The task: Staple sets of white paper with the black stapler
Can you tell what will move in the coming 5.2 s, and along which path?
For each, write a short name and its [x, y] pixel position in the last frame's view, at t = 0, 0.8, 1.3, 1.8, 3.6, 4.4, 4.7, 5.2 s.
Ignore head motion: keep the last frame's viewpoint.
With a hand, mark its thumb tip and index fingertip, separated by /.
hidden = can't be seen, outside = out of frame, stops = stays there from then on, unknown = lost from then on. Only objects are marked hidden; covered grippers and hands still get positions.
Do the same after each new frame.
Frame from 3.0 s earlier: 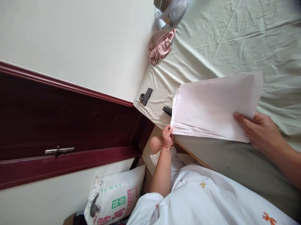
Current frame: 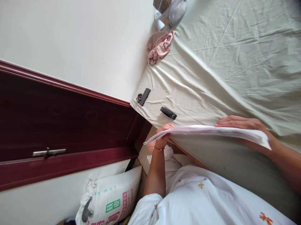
stack of white paper: [209, 131] [216, 135] [209, 130] [207, 115] hidden [215, 108] [214, 107] [222, 101]
left hand: [172, 132]/[169, 131] [178, 136]/[178, 133] [176, 133]/[175, 130] [176, 128]/[174, 123] [172, 123]/[171, 117] [169, 123]/[170, 111] [170, 125]/[173, 112] [172, 125]/[164, 115]

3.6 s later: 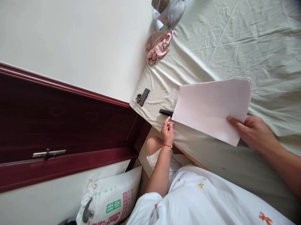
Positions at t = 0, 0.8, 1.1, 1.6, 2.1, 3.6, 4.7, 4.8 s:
stack of white paper: hidden [213, 108] [213, 108] [221, 102] [198, 127] [210, 114] [215, 109] [215, 109]
left hand: [172, 123]/[170, 118] [168, 124]/[169, 111] [169, 126]/[172, 113] [171, 125]/[163, 116] [152, 127]/[162, 123] [172, 125]/[169, 129] [171, 126]/[169, 131] [170, 126]/[169, 132]

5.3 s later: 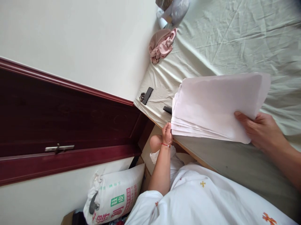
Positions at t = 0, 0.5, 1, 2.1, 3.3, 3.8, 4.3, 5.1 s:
stack of white paper: [218, 108] [215, 110] [215, 111] [209, 115] [199, 120] [205, 134] [213, 110] [218, 105]
left hand: [170, 123]/[172, 129] [172, 123]/[171, 129] [171, 123]/[171, 128] [175, 127]/[173, 125] [171, 127]/[166, 125] [175, 131]/[174, 128] [177, 122]/[174, 119] [173, 120]/[170, 111]
right hand: [231, 116]/[232, 119] [231, 116]/[232, 122] [231, 116]/[231, 122] [227, 118]/[230, 127] [225, 132]/[220, 127] [226, 135]/[216, 131] [228, 120]/[237, 129] [232, 117]/[233, 124]

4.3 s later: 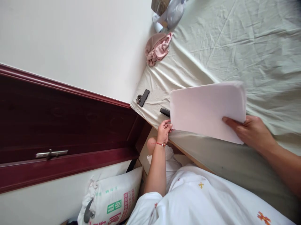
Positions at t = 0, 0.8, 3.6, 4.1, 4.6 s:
stack of white paper: [208, 111] [213, 107] [214, 107] [220, 91] [204, 116]
left hand: [173, 124]/[171, 121] [170, 122]/[167, 113] [171, 125]/[172, 112] [171, 124]/[163, 115] [169, 126]/[169, 123]
right hand: [222, 121]/[230, 130] [225, 118]/[227, 125] [224, 119]/[231, 132] [233, 113]/[231, 113] unknown

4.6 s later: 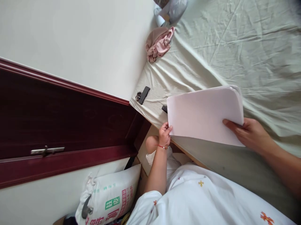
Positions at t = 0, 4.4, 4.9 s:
stack of white paper: [206, 116] [207, 124] [211, 143]
left hand: [170, 125]/[170, 122] [170, 132]/[168, 128] [172, 135]/[175, 130]

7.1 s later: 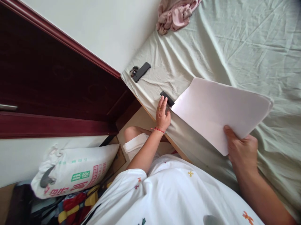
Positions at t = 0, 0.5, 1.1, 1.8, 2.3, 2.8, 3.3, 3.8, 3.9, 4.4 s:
stack of white paper: [219, 112] [215, 116] [217, 118] [215, 118] [217, 118] [223, 118] [221, 118] [228, 117] [228, 117] [211, 122]
left hand: [169, 110]/[168, 97] [171, 109]/[167, 98] [170, 108]/[168, 98] [165, 113]/[168, 99] [165, 115]/[169, 101] [167, 114]/[169, 98] [168, 113]/[169, 98] [168, 111]/[168, 98] [168, 111]/[167, 98] [152, 108]/[162, 109]
right hand: [225, 128]/[224, 134] [222, 132]/[224, 143] [221, 133]/[224, 146] [222, 133]/[226, 149] [222, 134]/[227, 152] [224, 136]/[226, 152] [224, 136]/[224, 151] [227, 137]/[229, 137] [228, 137]/[233, 136] [217, 138]/[220, 138]

